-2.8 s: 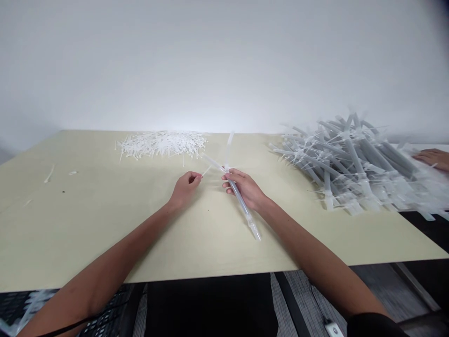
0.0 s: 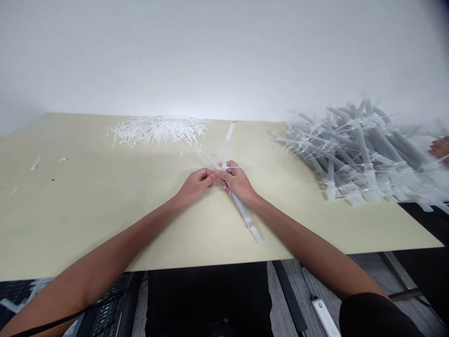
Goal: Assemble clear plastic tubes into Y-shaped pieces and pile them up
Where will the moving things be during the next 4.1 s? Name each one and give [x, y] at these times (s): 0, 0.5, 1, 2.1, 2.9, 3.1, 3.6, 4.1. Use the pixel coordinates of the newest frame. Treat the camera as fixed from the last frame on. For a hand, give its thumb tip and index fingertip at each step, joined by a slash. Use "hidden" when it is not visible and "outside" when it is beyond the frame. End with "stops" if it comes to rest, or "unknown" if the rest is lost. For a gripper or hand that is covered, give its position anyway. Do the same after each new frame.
right hand: [218, 171]/[220, 170] [219, 168]/[219, 168] [225, 165]/[217, 167] [225, 165]/[219, 169] [224, 165]/[218, 170] [222, 168]/[218, 174] stops

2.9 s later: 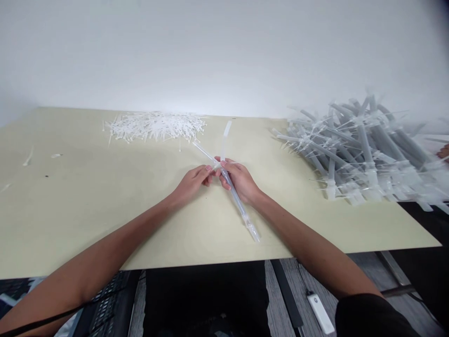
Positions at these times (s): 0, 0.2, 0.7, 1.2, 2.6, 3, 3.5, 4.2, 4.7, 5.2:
left hand: [212, 167]/[214, 181] [212, 166]/[213, 174] [213, 168]/[211, 177] [213, 168]/[212, 175] [204, 163]/[208, 168] [209, 164]/[212, 170] [212, 169]/[211, 176] [212, 175]/[214, 161] [212, 176]/[217, 169] [213, 176]/[218, 169]
right hand: [222, 162]/[216, 168] [221, 166]/[216, 172] [218, 168]/[214, 176] [220, 167]/[216, 175] [220, 170]/[213, 168] [217, 173]/[220, 151] [216, 169]/[214, 163] [217, 167]/[218, 178] [217, 168]/[215, 173] [218, 168]/[216, 174]

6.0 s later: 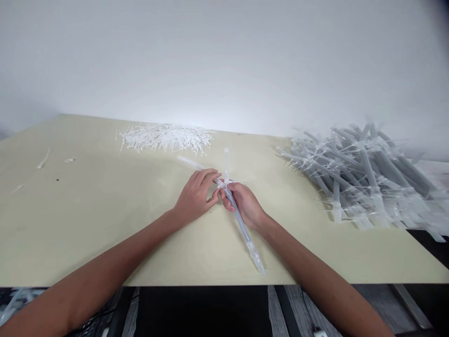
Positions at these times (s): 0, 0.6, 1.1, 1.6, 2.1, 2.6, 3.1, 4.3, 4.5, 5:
white zip tie: [220, 185] [222, 185] [223, 189] [221, 187] [222, 187] [223, 187] [221, 185] [225, 190] stops
left hand: [215, 190]/[223, 176] [217, 185]/[216, 182] [221, 189]/[219, 206] [222, 182]/[220, 193] [221, 183]/[220, 190] [220, 186]/[217, 205] [218, 185]/[220, 197] [226, 189]/[224, 196] stops
right hand: [229, 186]/[223, 188] [233, 179]/[226, 181] [226, 182]/[229, 198] [226, 180]/[218, 178] [229, 177]/[221, 190] [228, 178]/[221, 180] [226, 184]/[220, 173] [226, 181]/[216, 184] [227, 180]/[217, 180] [228, 179]/[217, 177]

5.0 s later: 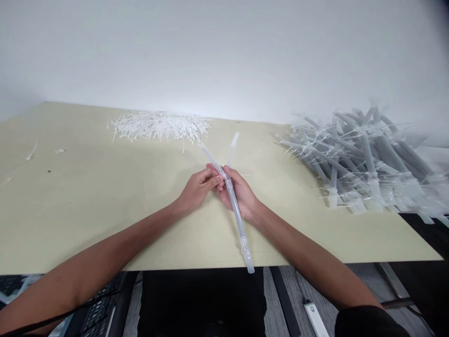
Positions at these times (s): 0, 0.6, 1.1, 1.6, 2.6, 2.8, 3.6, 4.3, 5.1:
clear Y-shaped tube assembly: [234, 200] [230, 194] [232, 193] [229, 192] [230, 196] [230, 196] [230, 197] [238, 188] [235, 184]
white zip tie: [223, 181] [218, 175] [219, 174] [206, 179] [216, 172] [215, 172] [215, 173] [219, 165] [221, 163]
left hand: [224, 176]/[224, 183] [219, 176]/[215, 195] [216, 173]/[217, 190] [210, 168]/[214, 178] [215, 169]/[210, 183] [215, 169]/[210, 184] [215, 168]/[211, 183] [187, 161]/[189, 160] [185, 159]/[190, 160]
right hand: [225, 167]/[214, 165] [223, 169]/[217, 166] [226, 166]/[216, 164] [221, 173]/[216, 169] [218, 177]/[216, 167] [218, 177]/[217, 167] [219, 176]/[217, 169] [230, 167]/[223, 166] [231, 170]/[229, 168]

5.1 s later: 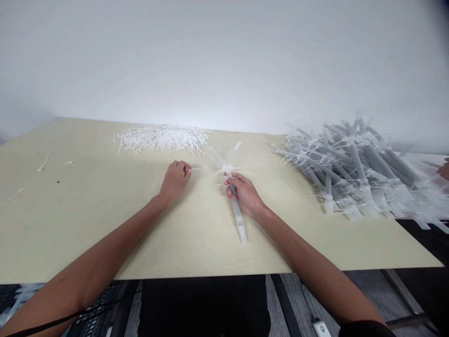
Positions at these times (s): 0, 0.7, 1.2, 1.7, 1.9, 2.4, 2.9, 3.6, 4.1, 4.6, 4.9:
clear Y-shaped tube assembly: [234, 192] [234, 190] [232, 190] [228, 192] [227, 194] [225, 196] [225, 198] [229, 198] stops
white zip tie: [197, 168] [211, 172] [213, 176] [210, 174] [211, 175] [212, 177] [212, 179] [215, 181] [217, 183] stops
left hand: [186, 169]/[191, 170] [200, 172]/[203, 174] [202, 174]/[205, 175] [204, 175]/[205, 176] [206, 176]/[207, 177] [207, 178]/[207, 180] [208, 178]/[208, 182] [211, 180]/[212, 181] [214, 184]/[216, 184] [216, 184]/[215, 185] [218, 184]/[215, 189]
right hand: [229, 179]/[227, 177] [231, 176]/[230, 167] [228, 178]/[229, 169] [223, 181]/[224, 173] [222, 183]/[221, 176] [219, 185]/[220, 177] [218, 186]/[221, 180] [226, 174]/[225, 182] [222, 179]/[227, 182] [217, 182]/[227, 182] [219, 181]/[227, 180]

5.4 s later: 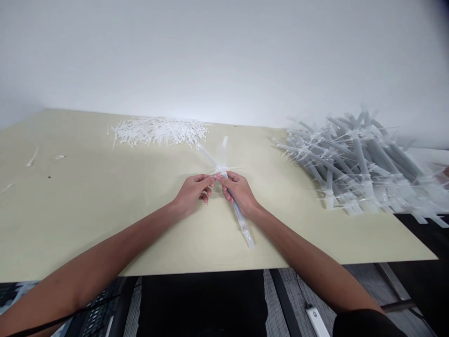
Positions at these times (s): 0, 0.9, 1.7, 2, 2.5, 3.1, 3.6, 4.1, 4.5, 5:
clear Y-shaped tube assembly: [231, 196] [231, 196] [230, 195] [233, 191] [233, 193] [230, 194] [229, 194] [227, 189] [219, 192] [221, 197]
white zip tie: [216, 178] [217, 178] [212, 177] [215, 175] [215, 174] [213, 175] [213, 176] [211, 173] [205, 173] [209, 177]
left hand: [216, 178]/[214, 184] [217, 180]/[212, 185] [211, 180]/[206, 183] [212, 177]/[212, 180] [212, 170]/[217, 182] [215, 176]/[218, 190] [215, 177]/[216, 190] [215, 172]/[219, 184] [218, 174]/[223, 183] [220, 178]/[228, 183]
right hand: [219, 178]/[218, 180] [219, 176]/[220, 176] [222, 172]/[219, 177] [229, 169]/[219, 172] [228, 168]/[220, 176] [224, 170]/[217, 173] [222, 171]/[215, 175] [225, 168]/[215, 168] [223, 169]/[215, 174] [223, 169]/[217, 176]

